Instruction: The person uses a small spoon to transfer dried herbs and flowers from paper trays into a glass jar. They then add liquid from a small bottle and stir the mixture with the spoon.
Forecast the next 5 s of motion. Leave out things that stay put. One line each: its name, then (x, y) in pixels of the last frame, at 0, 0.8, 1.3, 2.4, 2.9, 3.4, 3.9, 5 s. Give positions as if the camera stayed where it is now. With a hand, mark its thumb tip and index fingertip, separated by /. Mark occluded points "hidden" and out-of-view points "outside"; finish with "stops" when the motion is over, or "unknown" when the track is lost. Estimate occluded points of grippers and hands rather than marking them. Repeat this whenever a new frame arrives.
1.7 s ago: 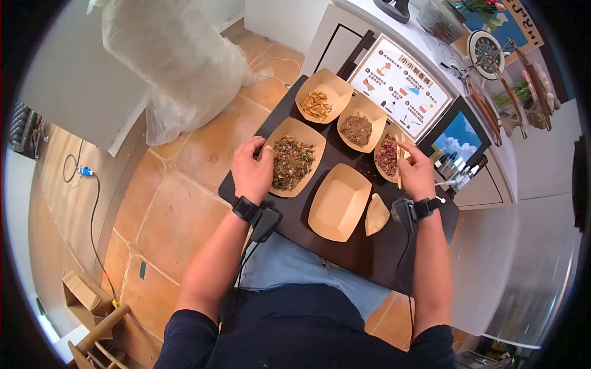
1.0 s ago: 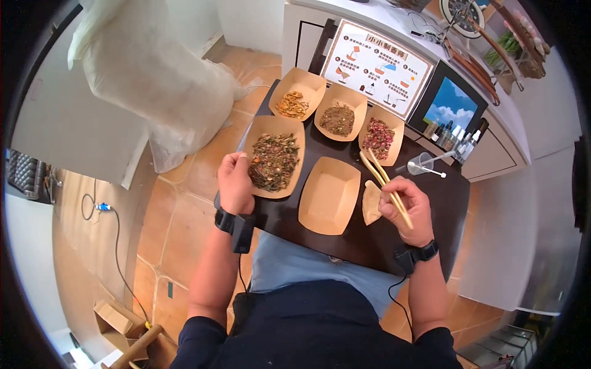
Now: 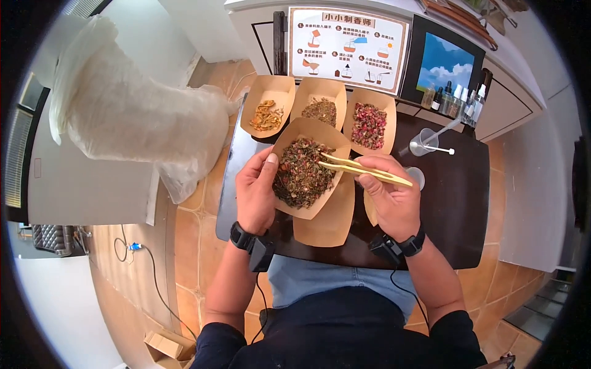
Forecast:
paper tray of mixed dried herbs: (306, 169) (301, 183) (283, 195) (284, 194) (301, 197) (301, 197) (291, 195) (295, 194)
wooden tongs: (366, 170) (360, 147) (397, 148) (358, 129) stops
small white spoon: (435, 149) (435, 149) (435, 149) (435, 149) (434, 149) (390, 205) (308, 246) (315, 236)
left hand: (272, 156)/(279, 146) (276, 166)/(282, 160) (257, 191)/(269, 181) (259, 207)/(282, 181) (265, 192)/(304, 175) (266, 185)/(300, 173) (255, 188)/(288, 172) (268, 189)/(294, 175)
right hand: (362, 179)/(360, 160) (363, 148)/(361, 136) (399, 163)/(401, 146) (466, 152)/(473, 137) (435, 148)/(433, 143) (416, 206)/(408, 199) (327, 256)/(318, 247) (343, 250)/(333, 243)

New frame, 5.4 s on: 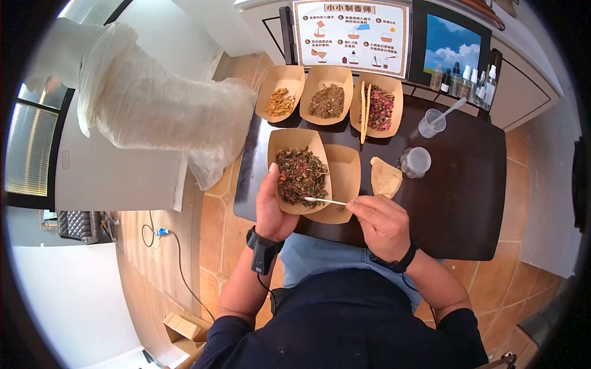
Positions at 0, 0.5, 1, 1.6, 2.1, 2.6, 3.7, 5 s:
paper tray of mixed dried herbs: (299, 172) (300, 174) (299, 176) (302, 180) (303, 183) (306, 184) (308, 187) (306, 190)
small white spoon: (333, 202) (341, 196) (345, 194) (349, 189) (343, 187) (341, 183) (326, 184) (337, 180)
left hand: (272, 164)/(297, 153) (274, 166)/(297, 155) (273, 168)/(297, 158) (275, 170)/(299, 161) (277, 172)/(302, 165) (280, 173)/(305, 166) (282, 176)/(306, 170) (278, 179)/(302, 172)
right hand: (362, 212)/(354, 203) (365, 206)/(358, 199) (368, 204)/(362, 197) (371, 200)/(365, 192) (364, 203)/(359, 194) (362, 203)/(355, 192) (346, 204)/(339, 192) (354, 204)/(348, 190)

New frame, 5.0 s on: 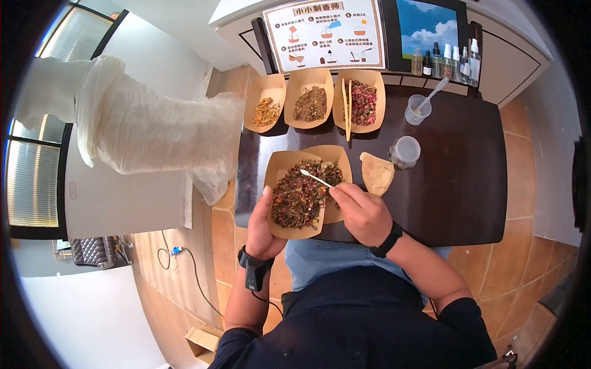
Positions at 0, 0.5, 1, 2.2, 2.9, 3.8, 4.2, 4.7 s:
small white spoon: (322, 182) (322, 185) (321, 183) (334, 189) (340, 180) (338, 188) (339, 195) (322, 228)
right hand: (344, 203)/(335, 190) (346, 208)/(335, 193) (348, 203)/(339, 190) (355, 208)/(347, 200) (365, 200)/(356, 190) (364, 202)/(355, 195) (366, 210)/(356, 199) (355, 235)/(341, 228)

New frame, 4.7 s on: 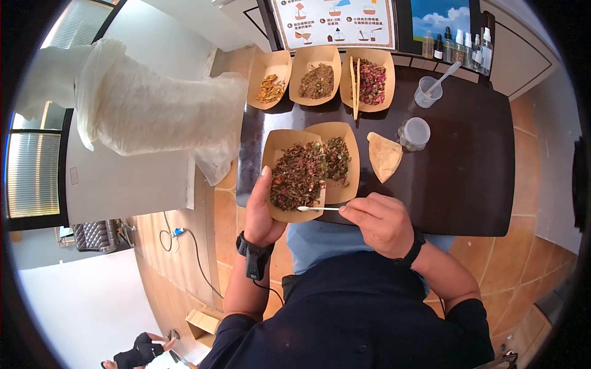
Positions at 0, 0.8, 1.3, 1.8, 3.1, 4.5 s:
small white spoon: (326, 208) (317, 189) (325, 186) (306, 199) (331, 188) (340, 171)
right hand: (360, 217)/(347, 209) (346, 205)/(336, 194) (354, 199)/(345, 188) (336, 216)/(326, 202) (363, 197)/(350, 188) (367, 184)/(359, 173)

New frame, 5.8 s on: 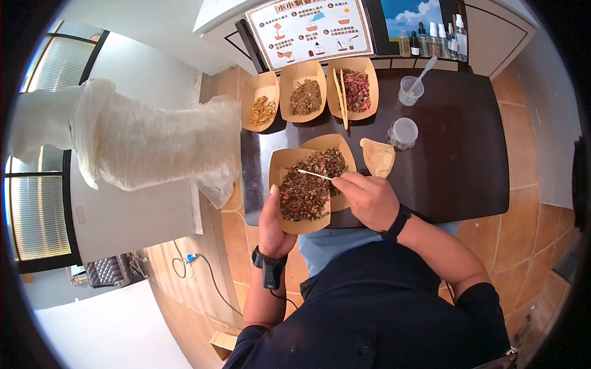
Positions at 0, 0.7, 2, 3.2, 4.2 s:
small white spoon: (322, 176) (325, 173) (332, 192) (333, 187) (338, 174)
right hand: (348, 190)/(338, 182) (347, 190)/(339, 181) (358, 201)/(349, 192) (350, 194)/(355, 190) (354, 183)/(359, 179)

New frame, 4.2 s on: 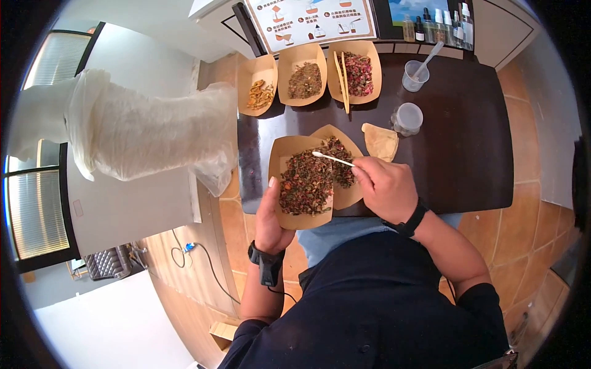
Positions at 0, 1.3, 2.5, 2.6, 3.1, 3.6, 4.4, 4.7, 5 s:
small white spoon: (339, 161) (320, 178) (339, 158) (344, 158) (350, 157) (351, 161) (335, 195) (324, 185) (320, 177)
right hand: (356, 170)/(361, 167) (340, 186)/(342, 181) (357, 170)/(358, 164) (363, 170)/(364, 165) (368, 169)/(371, 165) (368, 172)/(370, 169) (357, 199)/(352, 193) (344, 189)/(342, 183) (343, 182)/(340, 176)

